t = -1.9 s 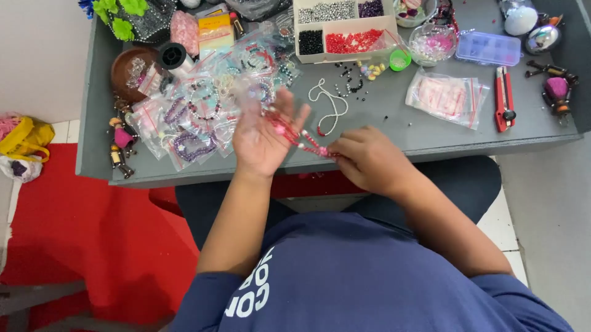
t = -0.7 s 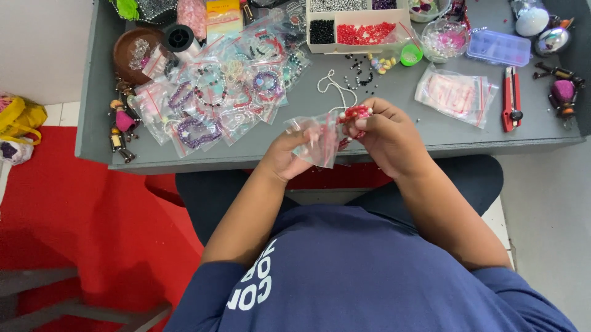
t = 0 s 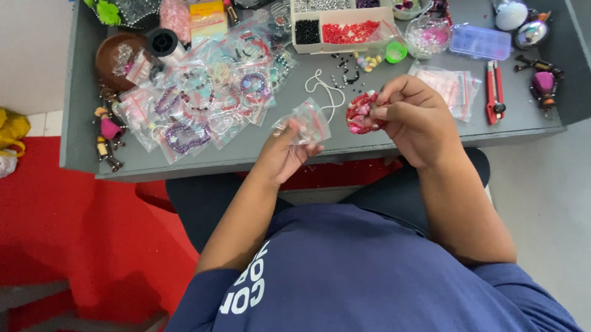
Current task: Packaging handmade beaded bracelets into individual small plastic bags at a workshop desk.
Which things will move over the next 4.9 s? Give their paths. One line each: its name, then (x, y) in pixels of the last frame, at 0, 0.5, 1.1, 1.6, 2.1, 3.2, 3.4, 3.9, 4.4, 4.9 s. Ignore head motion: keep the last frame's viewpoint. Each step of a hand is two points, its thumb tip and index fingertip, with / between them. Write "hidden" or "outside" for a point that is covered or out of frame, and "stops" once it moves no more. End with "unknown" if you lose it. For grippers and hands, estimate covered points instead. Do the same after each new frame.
red and pink beaded bracelet: (364, 113) (362, 124) (361, 121) (352, 145) hidden (332, 143) (331, 151) (336, 139) (332, 139) (323, 135)
small clear zip bag: (304, 124) (305, 123) (331, 131) (326, 174) (331, 157) (328, 156) (324, 159) (330, 163) (330, 164) (328, 171)
left hand: (292, 119)/(309, 121) (288, 108)/(300, 135) (317, 139)/(325, 128) (342, 165)/(336, 172) (337, 149)/(341, 150) (337, 157)/(325, 148) (333, 158)/(325, 150) (334, 166)/(329, 151) (336, 155)/(340, 143) (336, 156)/(334, 152)
right hand: (376, 114)/(382, 101) (359, 118)/(352, 110) (356, 115)/(350, 110) (334, 150)/(337, 152) (337, 146)/(333, 140) (339, 134)/(320, 115) (346, 142)/(321, 127) (339, 123)/(322, 107) (337, 131)/(312, 119) (325, 142)/(308, 133)

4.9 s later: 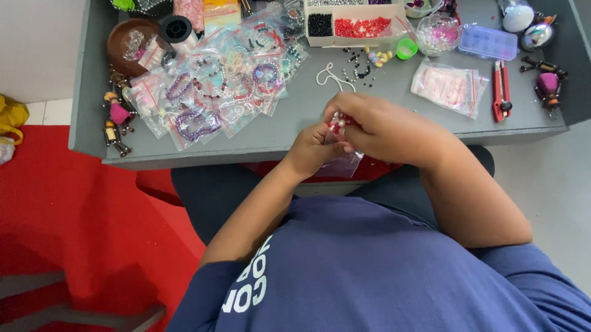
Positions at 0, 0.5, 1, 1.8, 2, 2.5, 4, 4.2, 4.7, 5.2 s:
red and pink beaded bracelet: (339, 124) (354, 124) (350, 119) (344, 115) (345, 118) (344, 137) (355, 136) (350, 145) (334, 143) (347, 136)
small clear zip bag: (340, 161) (346, 155) (340, 154) (343, 151) (339, 148) (342, 159) (349, 159) (350, 155) (333, 137) (346, 129)
left hand: (349, 147)/(347, 143) (358, 144)/(357, 136) (349, 134)/(345, 125) (356, 135)/(353, 122) (351, 131)/(349, 121) (354, 136)/(349, 115) (370, 159)/(369, 143) (372, 151)/(373, 135) (335, 113)/(336, 109) (356, 131)/(353, 117)
right hand: (344, 129)/(328, 119) (357, 124)/(339, 100) (361, 119)/(343, 89) (354, 114)/(339, 86) (357, 115)/(344, 89) (354, 126)/(335, 103) (361, 132)/(354, 118) (357, 133)/(351, 120) (339, 124)/(340, 118) (338, 125)/(336, 119)

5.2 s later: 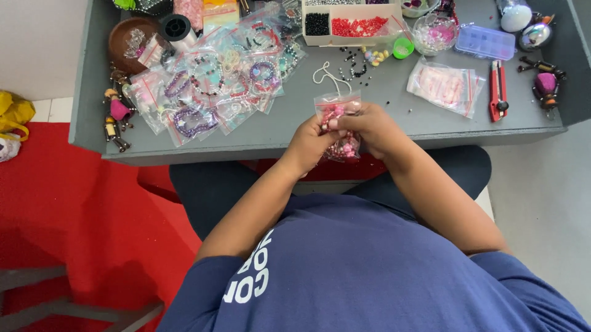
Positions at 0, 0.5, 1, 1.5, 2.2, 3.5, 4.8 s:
red and pink beaded bracelet: (340, 135) (331, 115) (333, 113) (333, 123) (329, 116) (331, 120) (332, 124)
small clear zip bag: (339, 128) (331, 112) (333, 113) (333, 121) (329, 115) (331, 117) (332, 123)
left hand: (349, 130)/(347, 117) (342, 113)/(332, 94) (339, 106)/(332, 94) (320, 98)/(321, 102) (311, 97)/(315, 104) (314, 99)/(318, 100) (318, 99)/(322, 100)
right hand: (331, 124)/(329, 117) (329, 90)/(327, 88) (336, 94)/(335, 92) (329, 103)/(329, 97) (342, 93)/(339, 97) (340, 95)/(340, 94) (335, 104)/(336, 101)

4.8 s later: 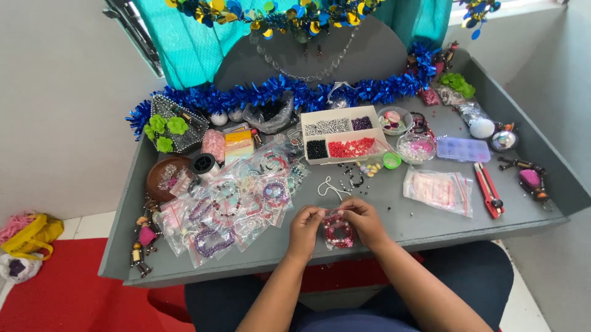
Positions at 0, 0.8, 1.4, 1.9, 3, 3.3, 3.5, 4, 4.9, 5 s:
red and pink beaded bracelet: (339, 231) (337, 232) (335, 233) (334, 235) (338, 240) (337, 239) (339, 235) (346, 214) (321, 207) (317, 205)
small clear zip bag: (339, 230) (337, 230) (335, 231) (334, 233) (338, 239) (337, 238) (339, 231) (346, 212) (323, 201) (318, 199)
left hand: (323, 210)/(326, 211) (325, 212)/(326, 210) (323, 212)/(324, 214) (331, 215)/(327, 212) (331, 217)/(329, 215) (330, 217)/(328, 217) (329, 215)/(327, 216) (333, 216)/(327, 203) (306, 210)/(306, 207) (303, 207)/(302, 203)
right hand: (339, 212)/(339, 209) (335, 212)/(334, 212) (339, 210)/(339, 210) (333, 215)/(334, 213) (332, 213)/(333, 213) (333, 213)/(333, 213) (339, 207)/(339, 209) (360, 193)/(359, 197) (344, 202)/(338, 191) (340, 209)/(337, 193)

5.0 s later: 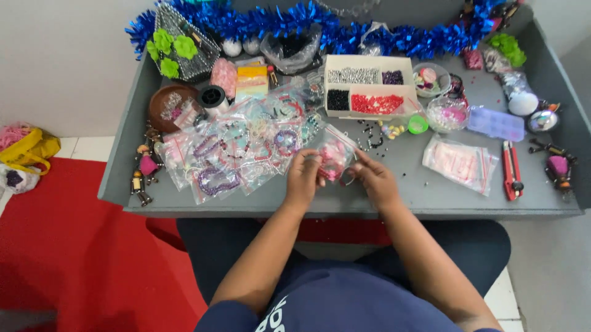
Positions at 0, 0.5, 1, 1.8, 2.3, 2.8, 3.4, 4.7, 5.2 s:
red and pink beaded bracelet: (332, 160) (280, 102) stops
small clear zip bag: (334, 154) (280, 100) stops
small clear zip bag: hidden hidden hidden (346, 170) (362, 142) (354, 163) (345, 163) stops
left hand: (320, 160)/(319, 156) (308, 152)/(297, 136) (329, 165)/(335, 161) (330, 162)/(334, 157) (320, 160)/(320, 153) (349, 174)/(347, 170) (345, 169)/(343, 175) (348, 176)/(344, 180) (350, 177)/(346, 182)
right hand: (356, 168)/(355, 151) (362, 165)/(360, 156) (441, 166)/(450, 168) (354, 159)/(362, 152) (383, 155)/(378, 158) (347, 174)/(351, 173) (344, 178)/(348, 178) (354, 172)/(354, 170) (355, 169)/(358, 163)

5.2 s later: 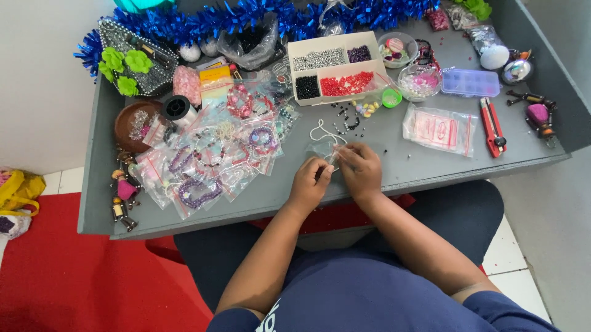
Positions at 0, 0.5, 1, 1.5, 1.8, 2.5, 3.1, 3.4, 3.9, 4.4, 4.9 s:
small clear zip bag: (324, 154) (328, 151) (328, 159) (325, 160) (325, 163) (324, 160) (310, 150) (293, 140) (296, 139) (317, 175) (291, 146)
white bead strand with red section: (327, 137) (327, 137) (327, 137) (327, 137) (327, 137) (327, 137) (327, 137) (327, 137) (327, 137) (325, 154) (338, 152)
left hand: (330, 165)/(328, 170) (310, 158)/(298, 138) (309, 156)/(313, 150) (301, 152)/(306, 150) (302, 153)/(306, 152) (298, 150)/(306, 146) (294, 149)/(303, 150) (277, 148)/(292, 143) (277, 151)/(292, 147) (306, 165)/(314, 179) (281, 150)/(291, 163)
right hand: (335, 155)/(337, 149) (334, 162)/(340, 147) (334, 161)/(337, 154) (331, 173)/(337, 154) (335, 171)/(337, 153) (336, 173)/(339, 150) (348, 153)/(348, 148) (354, 141)/(351, 138) (347, 144)/(349, 143) (330, 140)/(326, 138) (370, 118)/(370, 117)

